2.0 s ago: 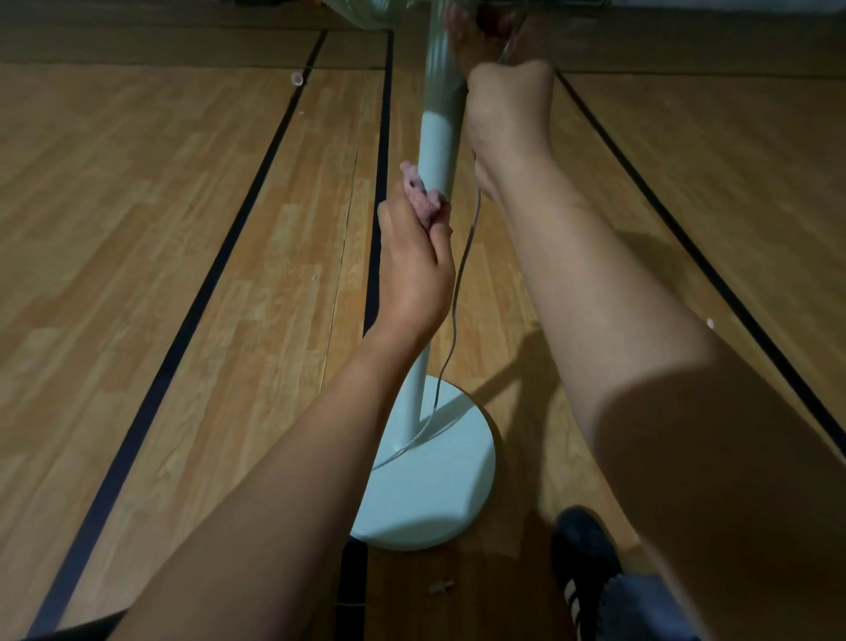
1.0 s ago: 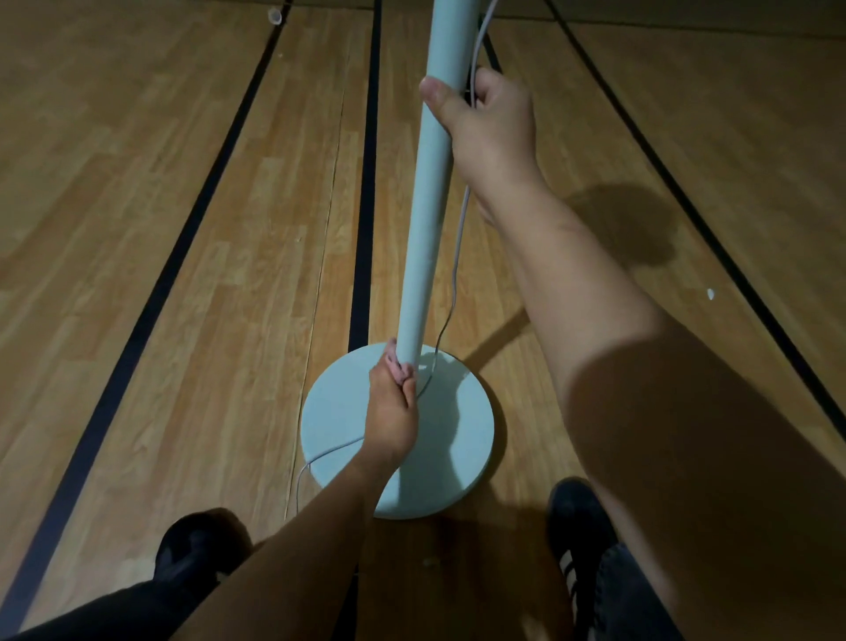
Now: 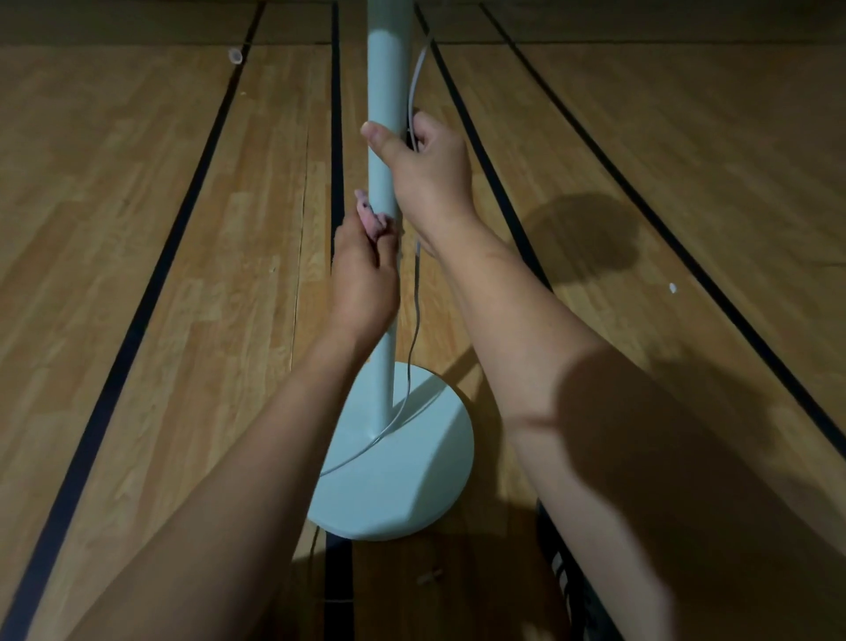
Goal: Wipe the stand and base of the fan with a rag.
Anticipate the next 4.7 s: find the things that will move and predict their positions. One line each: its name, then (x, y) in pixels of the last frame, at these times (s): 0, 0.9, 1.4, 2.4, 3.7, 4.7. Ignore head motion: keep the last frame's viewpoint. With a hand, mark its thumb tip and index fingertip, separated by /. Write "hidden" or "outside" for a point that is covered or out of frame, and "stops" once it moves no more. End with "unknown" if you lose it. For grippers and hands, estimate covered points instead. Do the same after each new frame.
pink rag: (370, 217) (372, 417) (371, 437) (341, 485) (443, 422) (366, 254)
gray fan power cord: (418, 315) (410, 334) (418, 366) (481, 360) (415, 328) (415, 328)
left hand: (383, 231)/(375, 213) (379, 427)/(370, 419) (374, 436)/(385, 454) (328, 466)/(344, 494) (336, 338)/(338, 334) (360, 147)/(337, 162)
right hand: (369, 129)/(383, 143) (349, 151)/(370, 172) (326, 199)/(342, 178) (471, 392)/(464, 403) (427, 402)/(439, 390) (335, 271)/(347, 305)

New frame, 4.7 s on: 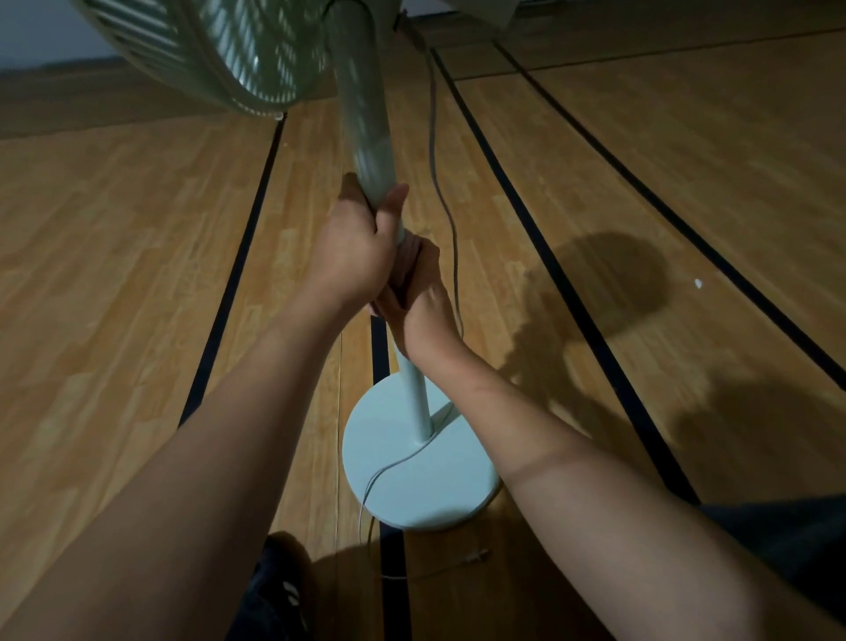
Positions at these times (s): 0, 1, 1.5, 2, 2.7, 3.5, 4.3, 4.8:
pink rag: (404, 262) (407, 346) (389, 288) (409, 370) (424, 424) (404, 441) (427, 497) (423, 535)
gray fan power cord: (459, 324) (459, 324) (459, 324) (459, 324) (459, 324) (459, 324) (459, 324) (426, 415)
left hand: (397, 183)/(380, 195) (366, 133)/(359, 147) (351, 129)/(345, 140) (345, 130)/(341, 144) (355, 132)/(350, 144) (374, 138)/(365, 154) (386, 166)/(376, 177) (376, 158)/(369, 174)
right hand: (382, 275)/(392, 302) (386, 355)/(405, 350) (377, 304)/(382, 287) (391, 379)/(410, 353) (406, 439)/(438, 397) (407, 435)/(407, 437) (419, 475)/(410, 463) (405, 507)/(406, 490)

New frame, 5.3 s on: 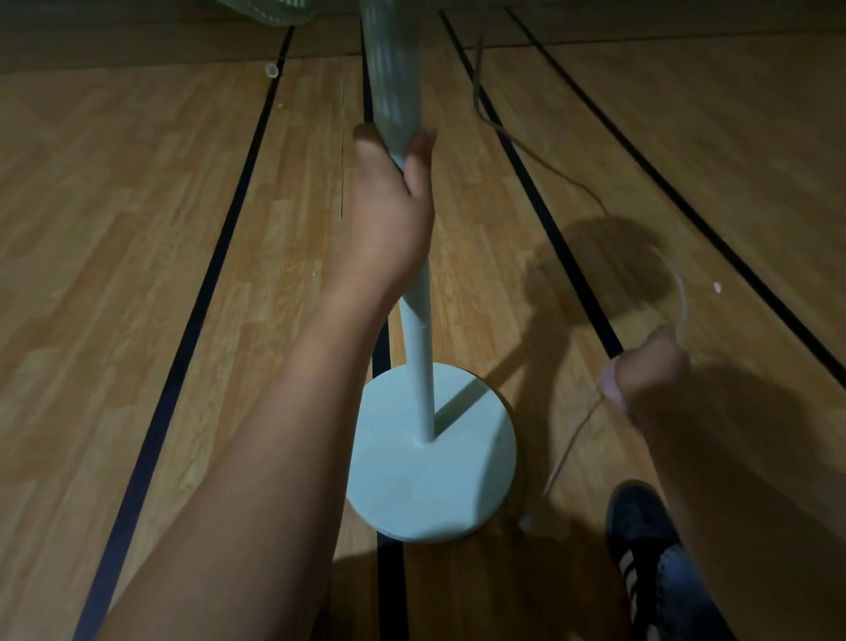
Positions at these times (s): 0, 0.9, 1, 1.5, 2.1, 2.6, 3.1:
pink rag: (612, 383) (459, 460) (459, 462) (456, 507) (462, 456) (468, 494) (467, 431)
gray fan power cord: (682, 304) (450, 356) stops
left hand: (422, 129)/(409, 145) (426, 170)/(407, 177) (437, 181)/(417, 181) (441, 205)/(413, 204) (445, 216)/(416, 209) (448, 212)/(421, 210) (450, 224)/(425, 218)
right hand: (610, 366)/(638, 354) (439, 474)/(432, 446) (436, 473)/(432, 445) (442, 540)/(432, 505) (442, 470)/(450, 450) (458, 519)/(462, 501) (451, 443)/(451, 417)

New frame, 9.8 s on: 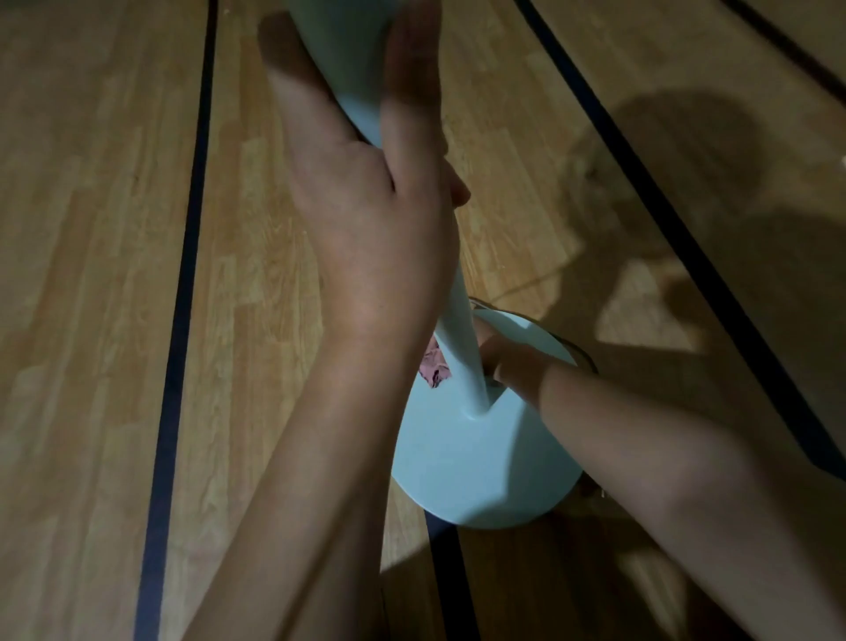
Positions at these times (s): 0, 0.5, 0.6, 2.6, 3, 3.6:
pink rag: hidden (500, 380) (507, 401) (550, 454) (528, 482) (494, 525)

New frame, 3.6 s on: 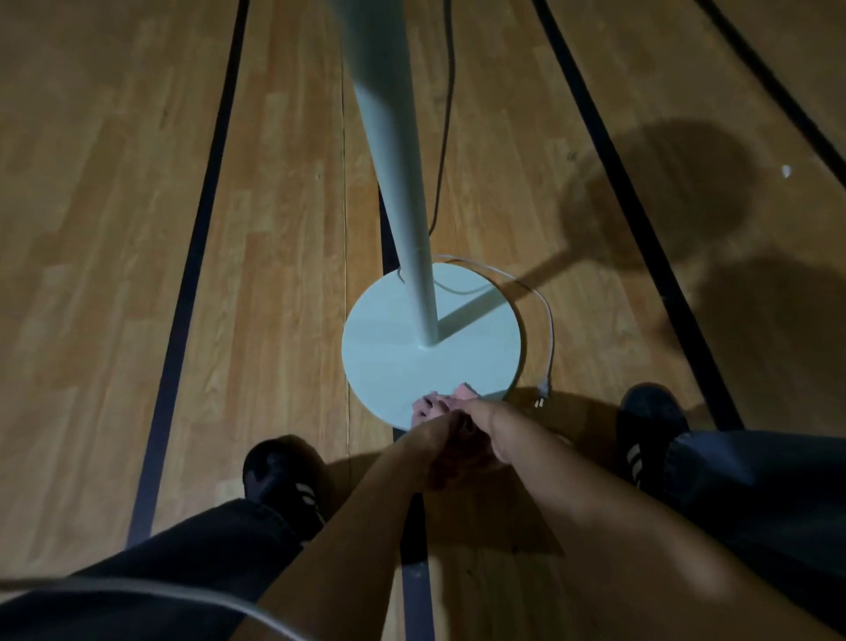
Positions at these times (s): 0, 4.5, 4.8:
pink rag: (446, 411) (494, 317) (493, 319)
left hand: (475, 424)/(470, 445) (408, 322)/(398, 298) (398, 320)/(392, 298)
right hand: (443, 397)/(442, 412) (493, 310)/(486, 305) (497, 296)/(488, 293)

